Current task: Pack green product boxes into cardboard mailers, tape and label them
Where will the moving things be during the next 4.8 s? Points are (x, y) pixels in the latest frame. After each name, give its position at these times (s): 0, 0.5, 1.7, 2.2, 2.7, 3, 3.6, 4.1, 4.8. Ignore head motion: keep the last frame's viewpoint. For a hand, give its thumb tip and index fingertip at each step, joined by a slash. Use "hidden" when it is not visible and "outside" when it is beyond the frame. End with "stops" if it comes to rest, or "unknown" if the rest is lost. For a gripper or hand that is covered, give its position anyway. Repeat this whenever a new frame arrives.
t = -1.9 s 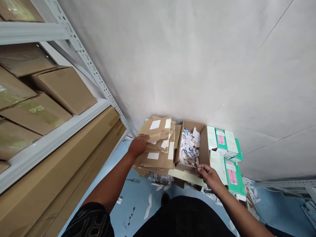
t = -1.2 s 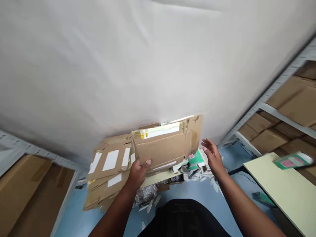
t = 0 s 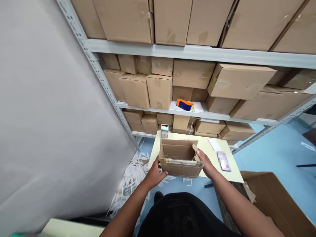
brown cardboard mailer box: (180, 159) (185, 148) (192, 146) (193, 146) (193, 145) (192, 147) (192, 147) (191, 144) (191, 142)
orange and blue tape dispenser: (185, 105) (185, 105) (185, 105) (185, 105) (185, 105) (184, 105) (189, 106) (195, 148) (194, 148)
left hand: (167, 172)/(164, 159) (175, 146)/(173, 146) (184, 147)/(185, 145) (186, 147)/(190, 146) (186, 147)/(189, 146) (187, 148)/(189, 147) (187, 147)/(188, 147) (186, 139)/(189, 143) (186, 137)/(187, 142)
right hand: (197, 150)/(192, 146) (198, 145)/(198, 142) (201, 149)/(203, 144) (206, 152)/(205, 150) (202, 140)/(202, 136) (188, 106)/(189, 104) (191, 104)/(193, 108) (196, 139)/(202, 146) (194, 139)/(200, 146)

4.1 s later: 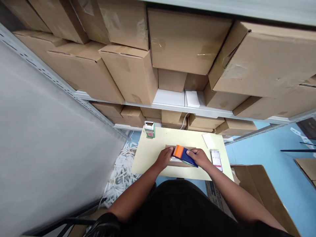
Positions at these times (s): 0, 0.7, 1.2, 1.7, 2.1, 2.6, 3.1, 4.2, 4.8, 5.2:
brown cardboard mailer box: (179, 158) (179, 158) (179, 158) (179, 158) (179, 158) (179, 158) (181, 158) (185, 156) stops
orange and blue tape dispenser: (185, 155) (184, 155) (184, 155) (182, 155) (182, 154) (184, 156) (184, 156) (202, 159) (208, 161) (208, 170)
left hand: (173, 149)/(178, 152) (174, 148)/(174, 152) (173, 147)/(174, 152) (174, 149)/(174, 153) (171, 149)/(169, 154) (162, 154)/(162, 158) (169, 163)/(167, 149) (174, 166)/(174, 150) stops
right hand: (187, 151)/(193, 158) (184, 150)/(190, 157) (184, 150)/(191, 157) (183, 151)/(191, 157) (182, 151)/(189, 157) (181, 153)/(190, 158) (181, 153)/(188, 156) (200, 155)/(209, 160) (204, 157)/(212, 161) (203, 160)/(209, 167)

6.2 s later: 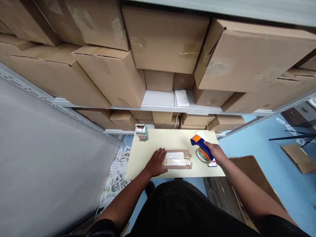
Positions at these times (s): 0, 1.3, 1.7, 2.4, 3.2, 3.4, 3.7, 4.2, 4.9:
brown cardboard mailer box: (177, 159) (171, 162) (172, 157) (172, 160) (172, 158) (173, 159) (173, 165) stops
orange and blue tape dispenser: (202, 149) (195, 153) stops
left hand: (167, 171)/(167, 152) (160, 165)/(156, 154) (162, 167)/(158, 154) (159, 162)/(157, 160) (156, 161)/(156, 159) (155, 162)/(154, 159) (159, 168)/(152, 155) (161, 169)/(166, 159) (151, 181)/(148, 173)
right hand: (204, 142)/(203, 149) (195, 160)/(193, 161) (188, 156)/(185, 160) (185, 160)/(187, 163) (188, 159)/(187, 159) (191, 158)/(187, 159) (187, 164)/(189, 159) (187, 162)/(187, 158) (186, 156)/(185, 155)

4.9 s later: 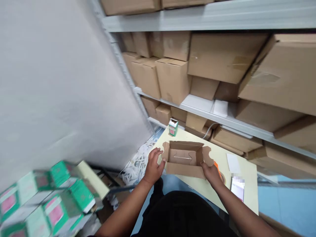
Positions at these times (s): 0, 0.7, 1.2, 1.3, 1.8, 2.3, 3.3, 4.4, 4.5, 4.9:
brown cardboard mailer box: (186, 159) outside outside outside outside outside outside (131, 205) (147, 194) (168, 163)
wad of crumpled white paper: hidden hidden hidden hidden hidden outside hidden (137, 190) (148, 184) (166, 159)
left hand: (163, 160)/(163, 152) outside outside outside outside outside unknown
right hand: (202, 162)/(201, 161) (126, 202)/(131, 194) outside/(59, 222) outside/(51, 225) (10, 223)/(30, 210) outside/(18, 233) outside (165, 198)/(164, 195) (173, 195)/(172, 191) (186, 175)/(187, 173)

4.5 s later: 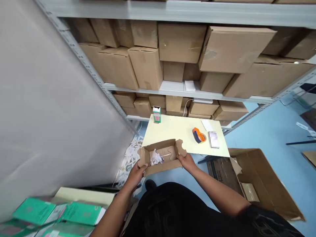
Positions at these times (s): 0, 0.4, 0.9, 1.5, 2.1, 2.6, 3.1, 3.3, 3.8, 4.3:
brown cardboard mailer box: (162, 156) (167, 135) (173, 125) (175, 121) (175, 121) (175, 121) (175, 121) (175, 126) (175, 128) (176, 131)
green product box: (157, 115) (157, 115) (157, 115) (157, 113) (152, 109) (173, 130) (176, 131) (176, 134) stops
wad of crumpled white paper: (157, 157) (162, 137) (168, 129) (169, 127) (169, 127) hidden hidden hidden hidden hidden
left hand: (147, 163)/(145, 159) (156, 140)/(156, 136) (164, 131)/(163, 129) (162, 110)/(156, 104) (147, 102)/(146, 102) (164, 118)/(163, 118) (168, 124)/(165, 119) (167, 129)/(166, 123) (166, 131)/(168, 129) (164, 134)/(165, 136)
right hand: (178, 156)/(176, 156) (182, 142)/(182, 141) (186, 134)/(187, 135) (191, 132)/(191, 133) (186, 127)/(186, 129) (197, 117)/(196, 117) (186, 124)/(187, 124) (185, 134)/(186, 131) (185, 135)/(187, 132) (187, 136)/(187, 136)

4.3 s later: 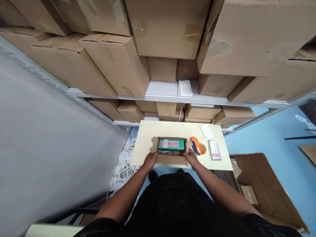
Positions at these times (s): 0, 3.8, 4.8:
brown cardboard mailer box: (171, 151) hidden (141, 203)
green product box: (172, 145) outside (147, 181)
right hand: (184, 153)/(185, 151) outside (168, 182)/(169, 179)

